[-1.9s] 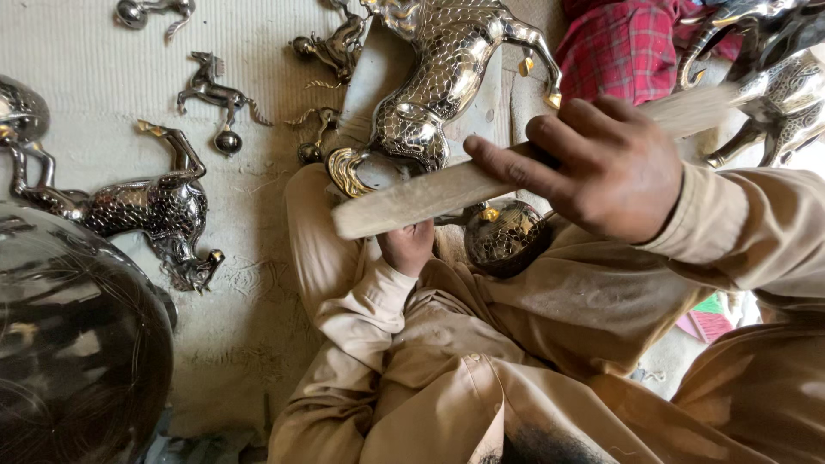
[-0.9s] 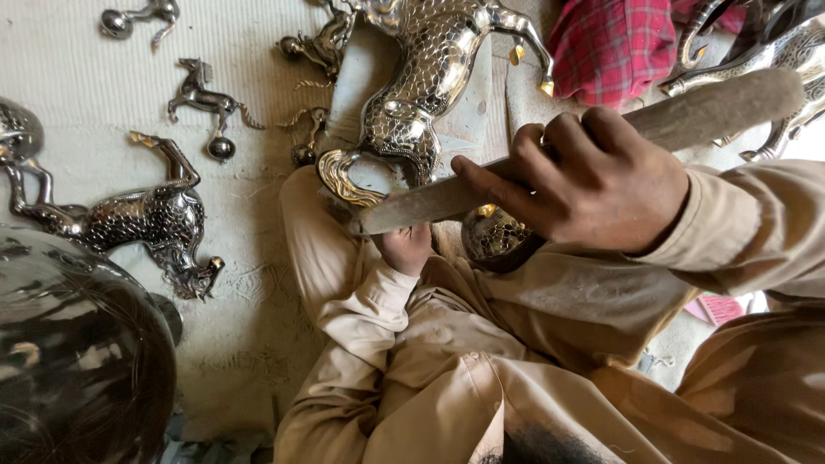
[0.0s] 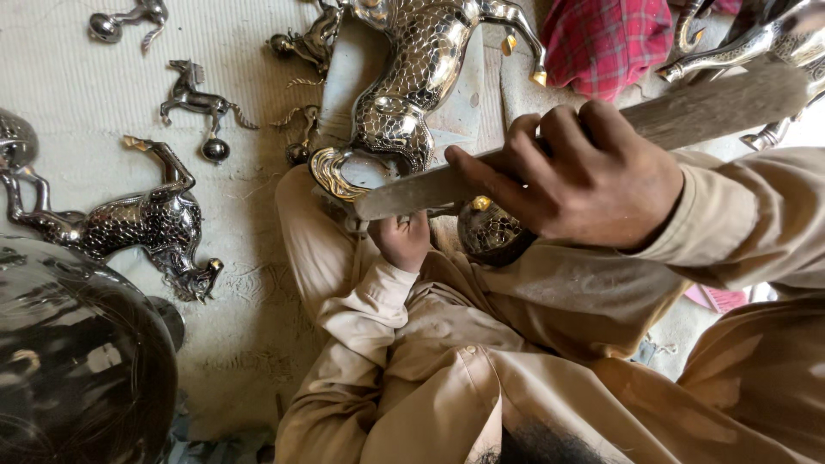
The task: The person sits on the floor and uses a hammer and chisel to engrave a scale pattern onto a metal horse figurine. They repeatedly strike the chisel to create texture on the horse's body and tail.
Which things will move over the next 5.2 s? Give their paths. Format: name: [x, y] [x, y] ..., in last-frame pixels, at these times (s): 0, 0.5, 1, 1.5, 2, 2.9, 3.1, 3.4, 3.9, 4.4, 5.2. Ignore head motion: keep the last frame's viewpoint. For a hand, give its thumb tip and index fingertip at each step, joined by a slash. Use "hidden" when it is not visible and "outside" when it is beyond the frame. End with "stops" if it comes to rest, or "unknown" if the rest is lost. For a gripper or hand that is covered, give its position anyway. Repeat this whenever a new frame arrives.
long wooden mallet stick: [580, 146] [561, 151] [536, 162] [550, 159] [552, 154] [545, 159] [543, 162] [562, 151] [548, 159] [537, 167] [571, 154]
small chisel with red band: [404, 220] hidden hidden hidden hidden hidden [408, 192] hidden hidden hidden hidden
left hand: [415, 200]/[405, 191] [419, 203]/[415, 191] [422, 203]/[414, 196] [424, 205]/[418, 205] [413, 205]/[400, 195] [397, 200]/[405, 192] [423, 199]/[407, 195] [417, 202]/[411, 195] stops
right hand: [512, 164]/[457, 143] [505, 170]/[459, 154] [515, 168]/[446, 162] [495, 182]/[440, 179] [491, 172]/[438, 151] [501, 176]/[442, 162] [498, 174]/[443, 160] [496, 172]/[447, 149] [506, 171]/[453, 148] [510, 175]/[454, 160] [514, 171]/[463, 147]

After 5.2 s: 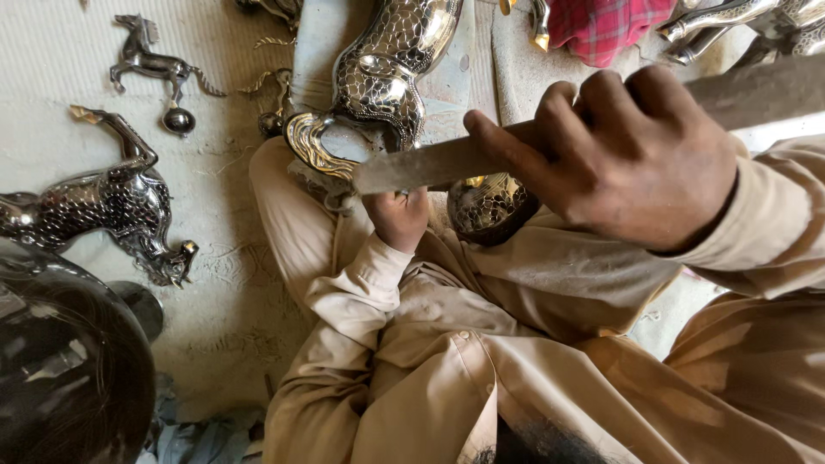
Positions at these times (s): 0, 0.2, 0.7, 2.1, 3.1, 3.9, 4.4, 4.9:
long wooden mallet stick: [599, 129] [583, 137] [602, 130] [624, 132] [613, 131] [633, 129] [637, 143] [650, 154]
small chisel with red band: hidden hidden [405, 187] [415, 181] [420, 183] [435, 164] [429, 176] [432, 177]
left hand: [415, 178]/[411, 161] [421, 177]/[411, 164] [425, 175]/[413, 170] [438, 169]/[425, 163] [447, 168]/[436, 164] [453, 166]/[441, 153] [456, 166]/[443, 160] [459, 171]/[450, 155]
right hand: [531, 146]/[478, 115] [527, 148]/[472, 122] [534, 148]/[486, 106] [564, 137]/[521, 92] [580, 138]/[538, 88] [604, 130]/[566, 86] [601, 132]/[557, 81] [595, 157]/[576, 97]

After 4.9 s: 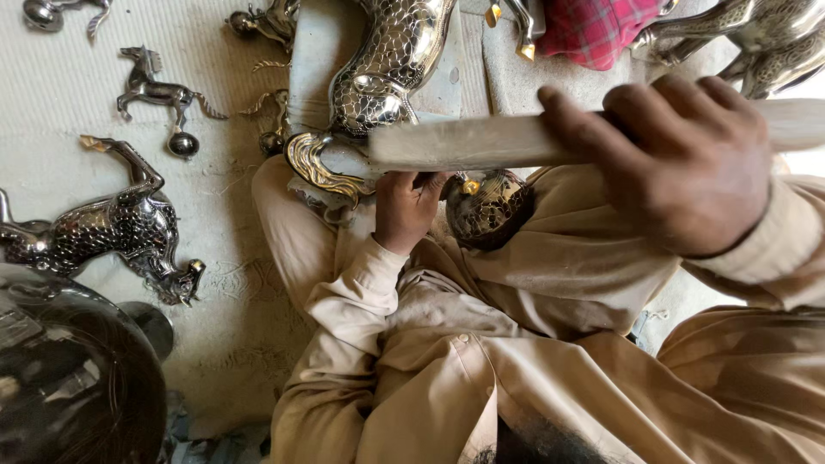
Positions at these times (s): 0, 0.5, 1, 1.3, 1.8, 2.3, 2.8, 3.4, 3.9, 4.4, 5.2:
long wooden mallet stick: [608, 137] [632, 134] [649, 119] [702, 4] [530, 176] [530, 176] [530, 176] [530, 176] hidden hidden hidden
small chisel with red band: [423, 179] [438, 165] [419, 166] [237, 180] [261, 160] [262, 153] [185, 258] [270, 333] [338, 351] [435, 355] [474, 290]
large engraved metal horse figurine with gold tail and ball base: [393, 59] [393, 59] [393, 59] [393, 59] [393, 59] [393, 59] [392, 36] [367, 104] [458, 130] [496, 132] [527, 145]
left hand: [448, 171]/[439, 156] [458, 170]/[443, 163] [442, 162]/[428, 157] [264, 162]/[248, 166] [281, 158]/[283, 151] [280, 154]/[280, 150] [203, 243]/[207, 234] [290, 317]/[271, 300] [354, 359]/[367, 316] [458, 350]/[458, 330] [446, 310]/[486, 280]
right hand: [572, 145]/[547, 89] [610, 125]/[568, 92] [667, 120]/[611, 84] [682, 97]/[699, 53] [581, 163]/[579, 136] outside outside [405, 21]/[395, 46] [516, 59]/[492, 54] [508, 143]/[504, 137] [509, 196]/[516, 182]

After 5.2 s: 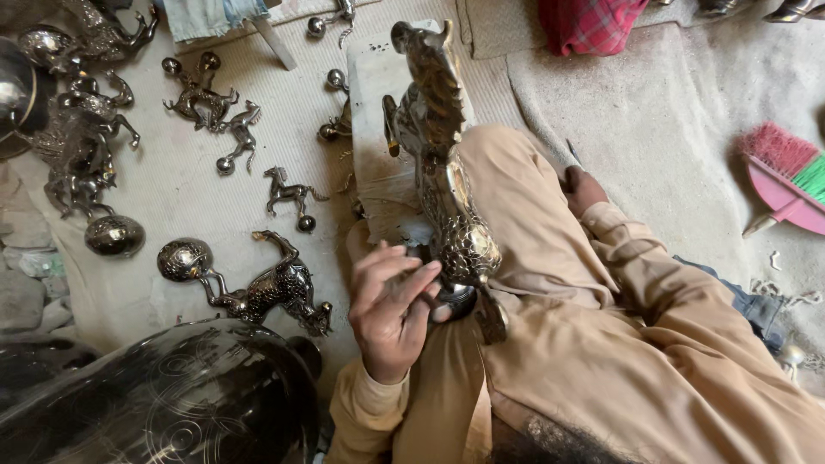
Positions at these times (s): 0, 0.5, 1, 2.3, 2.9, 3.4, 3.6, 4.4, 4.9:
long wooden mallet stick: hidden [573, 150] [589, 178] [602, 161] [618, 172] [610, 166] [605, 170] [592, 177] [589, 168]
small chisel with red band: [446, 275] [452, 245] [467, 240] [471, 238] [468, 242] [469, 244] [465, 245] [463, 245] [460, 250]
left hand: [422, 289]/[430, 268] [471, 256]/[460, 232] [481, 257]/[475, 214] [484, 254]/[477, 223] [481, 257]/[478, 228] [478, 255]/[475, 228] [477, 254]/[470, 230] [475, 253]/[463, 239] [474, 256]/[460, 240]
right hand: [554, 181]/[560, 166] [589, 208]/[584, 156] [615, 226]/[594, 157] [638, 188]/[603, 140] [643, 178]/[601, 142] [647, 173]/[601, 141] [642, 177]/[601, 140] [637, 172]/[589, 137] [631, 170]/[587, 136]

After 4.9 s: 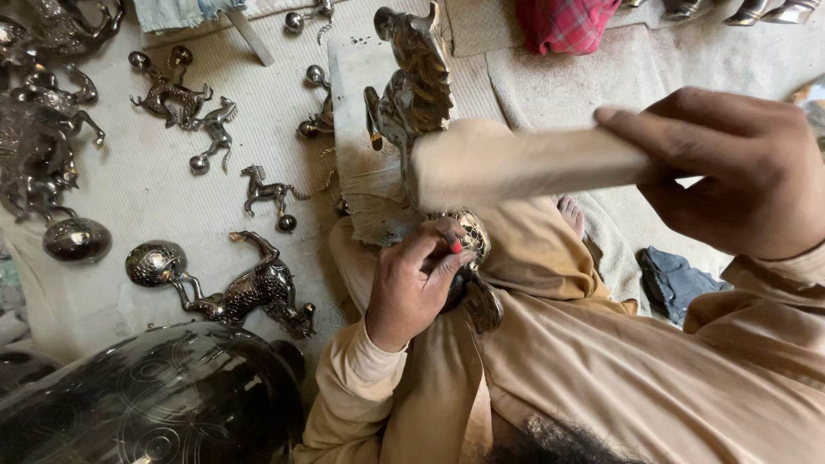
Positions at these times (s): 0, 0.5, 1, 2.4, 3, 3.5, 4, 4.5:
long wooden mallet stick: [612, 155] [610, 167] [613, 177] [626, 199] [628, 197] [631, 205] [647, 219] [602, 170]
small chisel with red band: [456, 246] [457, 246] [459, 252] hidden hidden hidden hidden [421, 237]
left hand: [470, 252]/[456, 236] [472, 252]/[458, 240] [472, 259]/[462, 243] [464, 267]/[467, 257] [461, 266]/[468, 254] [457, 266]/[464, 256] [462, 272]/[462, 263] [440, 237]/[420, 226]
right hand: [632, 163]/[591, 126] [632, 156]/[596, 117] [642, 168]/[592, 155] [647, 183]/[610, 168] [638, 185]/[600, 174] [643, 202]/[611, 182] [623, 202]/[599, 187] [612, 193]/[616, 137]

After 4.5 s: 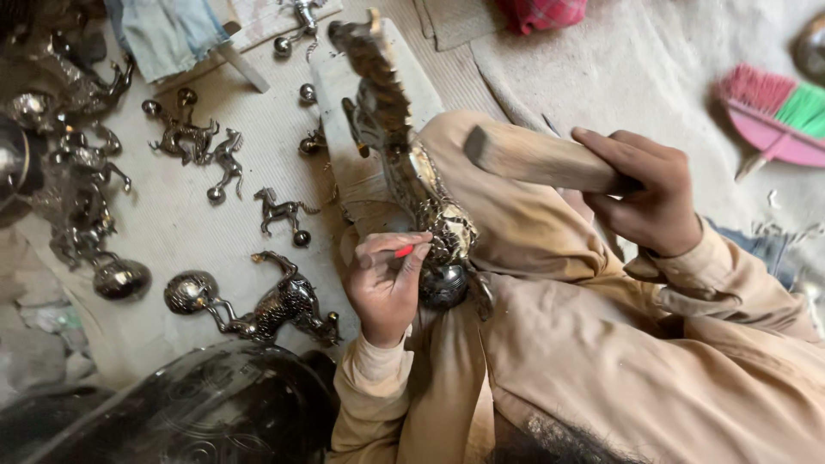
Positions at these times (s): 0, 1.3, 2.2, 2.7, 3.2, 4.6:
long wooden mallet stick: [574, 165] [607, 159] [618, 154] [599, 159] [616, 173] [598, 181]
small chisel with red band: [404, 251] [450, 234] [454, 225] [455, 223] [463, 227] [481, 229]
left hand: [423, 248]/[400, 241] [468, 238]/[451, 225] [469, 237]/[460, 211] [470, 236]/[462, 216] [473, 237]/[467, 213] [488, 236]/[490, 211]
right hand: [589, 186]/[580, 132] [602, 161]/[572, 135] [619, 170]/[585, 130] [619, 181]/[598, 130] [620, 182]/[598, 137] [614, 196]/[598, 155]

